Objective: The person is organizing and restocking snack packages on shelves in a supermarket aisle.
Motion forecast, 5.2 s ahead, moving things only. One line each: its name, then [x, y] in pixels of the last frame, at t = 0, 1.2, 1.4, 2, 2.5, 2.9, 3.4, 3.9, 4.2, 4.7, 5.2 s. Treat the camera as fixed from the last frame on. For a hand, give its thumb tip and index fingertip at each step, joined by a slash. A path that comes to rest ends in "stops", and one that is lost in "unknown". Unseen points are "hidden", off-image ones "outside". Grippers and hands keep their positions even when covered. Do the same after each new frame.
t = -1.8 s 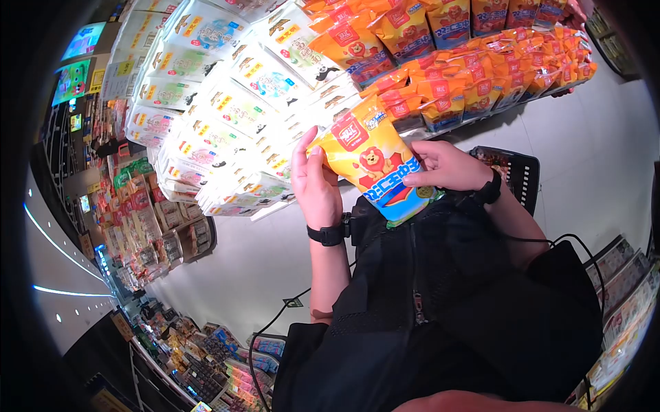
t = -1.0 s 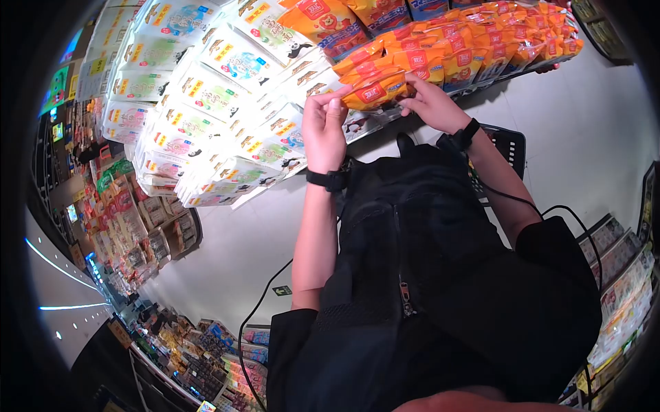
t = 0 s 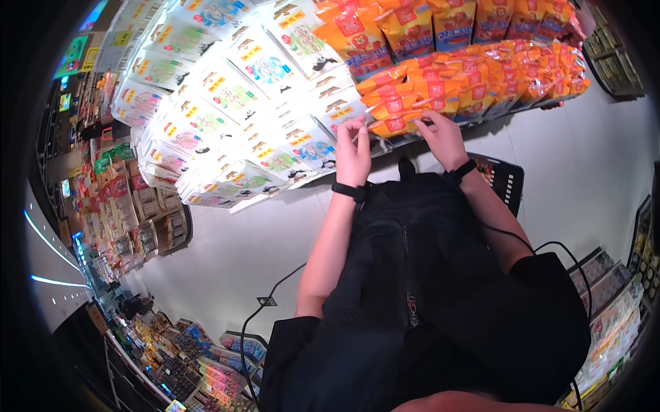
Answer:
white and blue panda noodle pack: [311, 146] [311, 146] [311, 146] [311, 149] [313, 155] [255, 172] [255, 175] [248, 183] [251, 184] stops
left hand: [363, 128]/[361, 127] [307, 178]/[309, 177] [282, 184]/[284, 182] [257, 193]/[258, 191] [264, 185]/[266, 180] [250, 181]/[257, 160] [241, 174]/[245, 162] [224, 167]/[228, 157] [221, 166]/[231, 159] [232, 168]/[239, 160] [229, 162]/[239, 160]
right hand: [419, 124]/[421, 117] [346, 151]/[348, 146] [314, 160]/[313, 151] [318, 150]/[331, 134] [322, 155]/[326, 141] [267, 163]/[272, 150] [271, 176]/[277, 158] [269, 183]/[274, 167] [273, 183]/[277, 167] [278, 187]/[282, 171] [278, 184]/[284, 170]

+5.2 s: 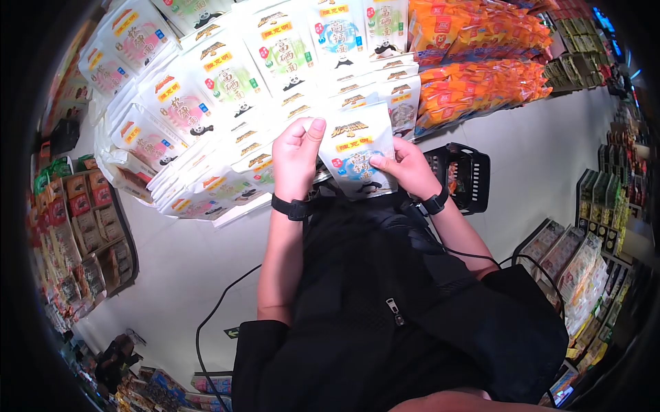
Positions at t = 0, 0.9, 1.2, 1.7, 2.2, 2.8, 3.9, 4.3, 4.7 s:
white and blue panda noodle pack: [358, 153] [357, 155] [369, 165] [374, 142] [358, 142] [356, 132] [364, 116] stops
left hand: [322, 122]/[328, 124] [349, 165]/[352, 147] [349, 171]/[352, 159] [293, 151]/[303, 155] [299, 203]/[298, 211] [302, 193]/[301, 201] [382, 149]/[380, 150] [429, 110]/[424, 108] [435, 126]/[429, 123]
right hand: [373, 160]/[368, 146] [371, 170]/[368, 156] [374, 176]/[369, 163] [389, 146]/[389, 133] [368, 142]/[364, 126] [373, 132]/[378, 122] [432, 120]/[426, 113] [469, 94]/[462, 92] [480, 31]/[476, 20]

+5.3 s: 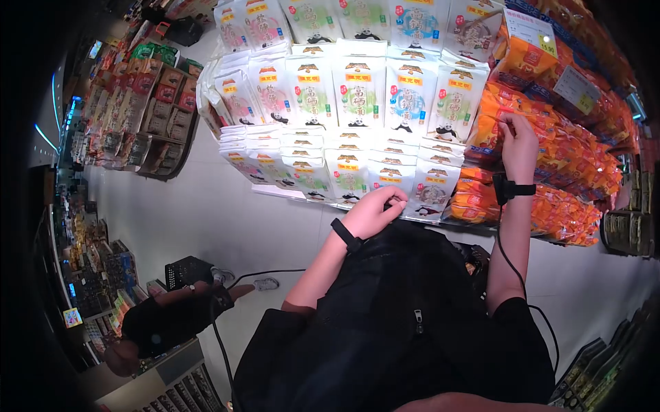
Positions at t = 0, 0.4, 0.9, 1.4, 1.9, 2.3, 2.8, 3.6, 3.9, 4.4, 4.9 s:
orange sausage bag with lion print: [491, 132] [502, 126] [415, 182] [415, 155] [443, 180] [436, 198] [432, 203] [478, 136] [486, 142] [488, 135] [480, 128]
left hand: [404, 205]/[405, 201] [410, 191]/[413, 175] [434, 200]/[434, 180] [422, 164]/[428, 145] [446, 172]/[452, 161] [432, 175]/[437, 171] [426, 174]/[431, 181] [401, 210]/[402, 187] [401, 213]/[403, 196] [416, 224]/[420, 213] [424, 230]/[428, 221]
right hand: [503, 124]/[505, 120] [534, 126]/[536, 119] [459, 180]/[462, 173] [450, 201]/[456, 189] [458, 204]/[445, 189] [450, 218]/[437, 206] [449, 223]/[449, 213] [491, 158]/[503, 148] [497, 156]/[511, 150] [508, 140]/[521, 133] [482, 145]/[498, 126]

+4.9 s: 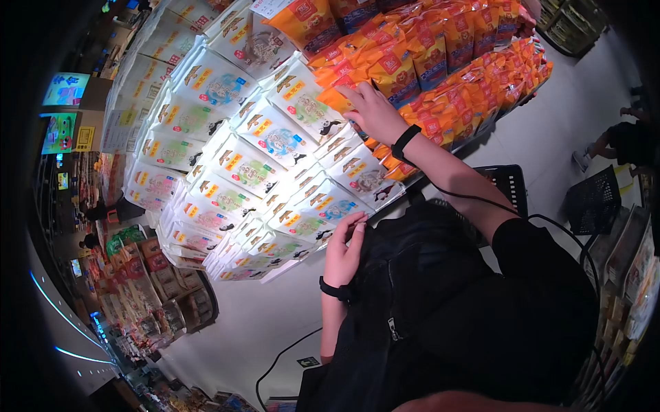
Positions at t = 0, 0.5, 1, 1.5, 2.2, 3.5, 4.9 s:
black shopping basket with snacks: [495, 194] [495, 194] [505, 193] [509, 212] [485, 255] [385, 288] [269, 309]
left hand: [361, 226]/[362, 215] [370, 223]/[372, 218] [415, 218]/[415, 221] [403, 273]/[402, 273] [421, 358]/[423, 356] [319, 340]/[322, 337] [186, 264]/[176, 255]
right hand: [348, 115]/[340, 89] [428, 149]/[426, 140] [470, 220]/[471, 217] [471, 219]/[470, 218] [470, 234]/[473, 237] [407, 283]/[410, 284] [317, 303]/[327, 298]

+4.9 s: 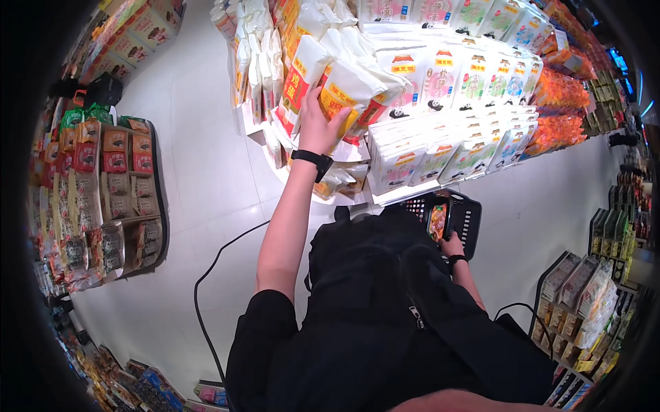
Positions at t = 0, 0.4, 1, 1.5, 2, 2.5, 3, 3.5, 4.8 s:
white and yellow egg noodle pack: [344, 95] [344, 110] [334, 167] [349, 171] [355, 181] [342, 183] [371, 194] [371, 192] [341, 100]
black shopping basket with snacks: [443, 222] [457, 215] stops
left hand: [349, 110]/[320, 90] [352, 121]/[329, 104] [292, 149]/[299, 132] [287, 150]/[300, 132] [294, 145]/[315, 133] [318, 171]/[339, 158] [355, 196]/[374, 184] [349, 193]/[362, 186] [303, 278]/[306, 279]
right hand: [441, 238]/[449, 234] [452, 197]/[458, 190] [365, 199]/[367, 184] [371, 203]/[362, 183] [373, 194]/[364, 182] [386, 169]/[380, 155] [414, 179]/[405, 175] [378, 208]/[376, 194] [345, 109]/[350, 100]

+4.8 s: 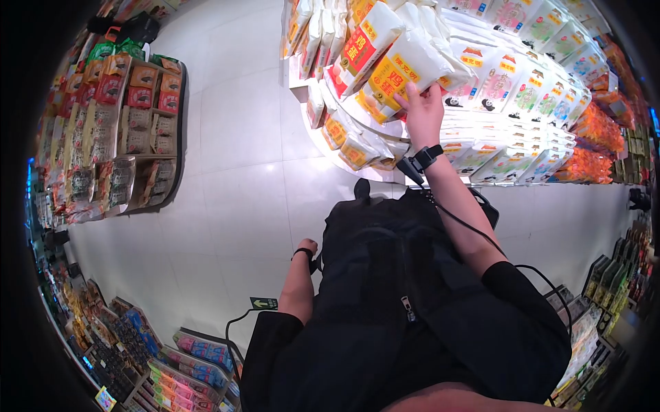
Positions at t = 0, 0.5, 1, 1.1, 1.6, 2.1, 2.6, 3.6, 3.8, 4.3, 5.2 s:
black shopping basket with snacks: [481, 210] [481, 210] [481, 210] [481, 210] [488, 224] [518, 243] [540, 247] [566, 237] [568, 239] [565, 242] [524, 260]
left hand: [315, 244]/[317, 246] [315, 217]/[317, 215] [320, 221]/[319, 223] [323, 223]/[322, 224] [345, 206]/[340, 203] [388, 223]/[387, 222] [443, 215]/[440, 210] [527, 206]/[524, 204] [512, 221]/[508, 221] [497, 287]/[492, 286] [437, 344]/[437, 344]
right hand: [410, 83]/[415, 75] [424, 101]/[439, 83] [466, 197]/[467, 193] [473, 210]/[483, 202] [462, 234]/[466, 235] [492, 250]/[496, 251] [521, 255]/[525, 255] [552, 249]/[550, 250] [556, 247]/[554, 247] [559, 243]/[557, 243] [523, 258]/[521, 261]

